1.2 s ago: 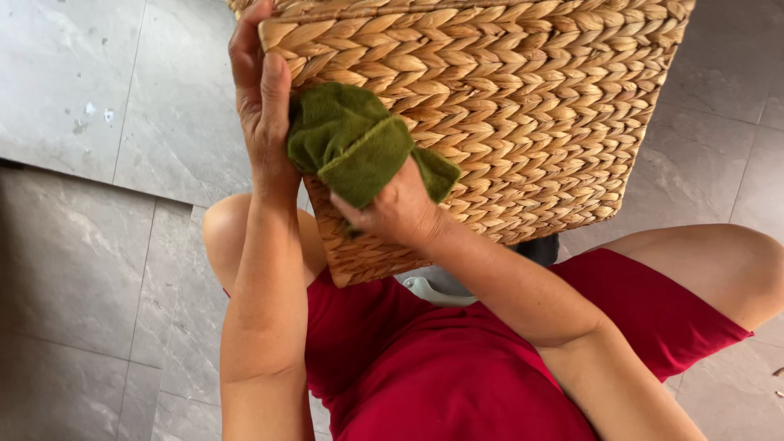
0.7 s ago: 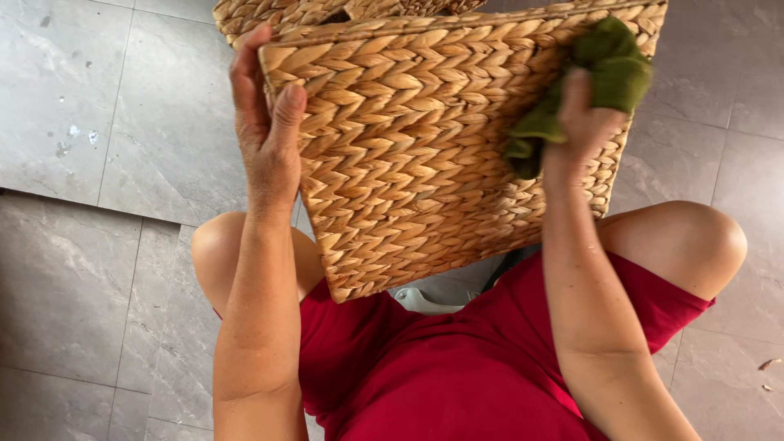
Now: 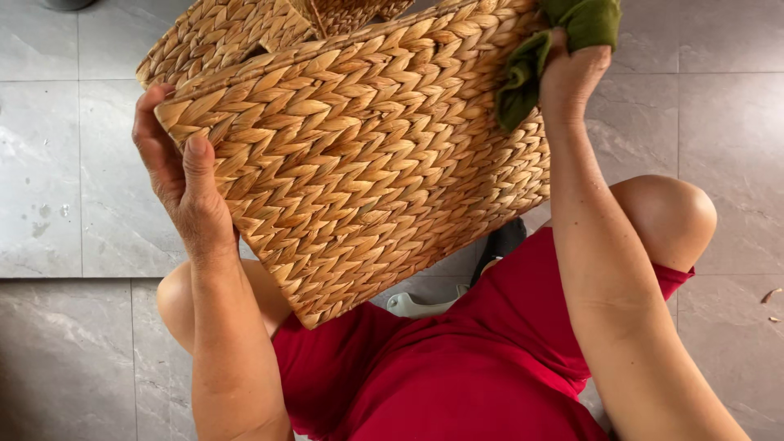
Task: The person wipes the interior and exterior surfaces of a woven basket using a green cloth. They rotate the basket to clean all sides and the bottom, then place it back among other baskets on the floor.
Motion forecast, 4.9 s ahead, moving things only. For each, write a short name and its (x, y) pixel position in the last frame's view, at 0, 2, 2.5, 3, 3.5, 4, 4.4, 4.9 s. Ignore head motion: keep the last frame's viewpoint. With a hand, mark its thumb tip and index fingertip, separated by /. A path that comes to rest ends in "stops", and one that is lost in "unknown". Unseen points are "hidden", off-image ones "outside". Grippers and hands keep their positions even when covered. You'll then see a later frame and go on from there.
large woven basket: (361, 159) (464, 141) (469, 154) (493, 141) (447, 79) (411, 123) (407, 111) (398, 110)
green cloth: (557, 43) hidden hidden hidden (665, 85) (589, 110) (360, 206) (452, 165)
left hand: (197, 139)/(161, 102) (209, 127)/(209, 113) (267, 127)/(286, 137) (285, 150)/(295, 149) (255, 185)/(241, 143) (307, 203)/(295, 166) (311, 214)/(293, 187) (328, 205)/(313, 179)
right hand: (555, 31)/(560, 19) (640, 57)/(604, 51) unknown

